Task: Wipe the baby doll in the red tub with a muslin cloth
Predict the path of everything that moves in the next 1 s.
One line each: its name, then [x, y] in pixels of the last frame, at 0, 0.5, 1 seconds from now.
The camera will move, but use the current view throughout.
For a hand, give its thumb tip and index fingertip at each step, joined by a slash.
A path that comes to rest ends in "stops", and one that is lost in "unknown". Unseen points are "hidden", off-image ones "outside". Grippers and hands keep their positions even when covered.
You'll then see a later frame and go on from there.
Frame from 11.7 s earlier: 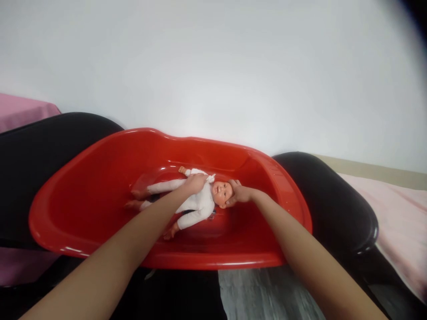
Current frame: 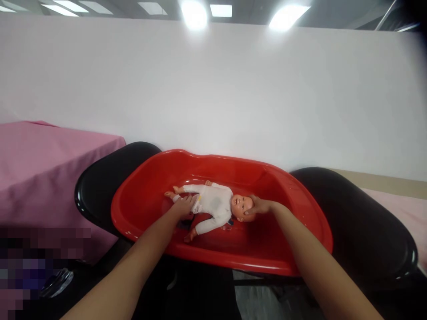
white muslin cloth: [195, 204] [188, 202] [195, 190]
left hand: [191, 211]/[198, 196] [180, 197]/[181, 194] [187, 191]/[192, 182]

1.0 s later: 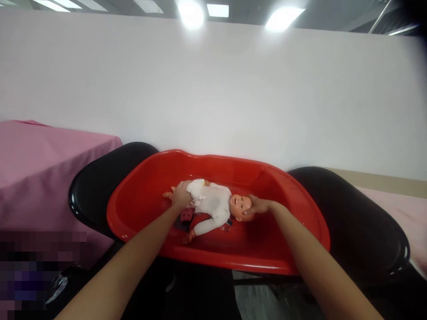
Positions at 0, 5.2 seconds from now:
white muslin cloth: [194, 190] [186, 222]
left hand: [186, 192]/[191, 183] [200, 213]/[200, 203]

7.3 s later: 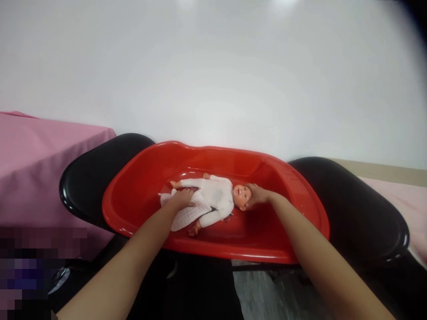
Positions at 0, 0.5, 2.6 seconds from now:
white muslin cloth: [186, 214] [185, 213] [208, 214]
left hand: [195, 206]/[196, 190] [193, 206]/[188, 195] [214, 204]/[224, 197]

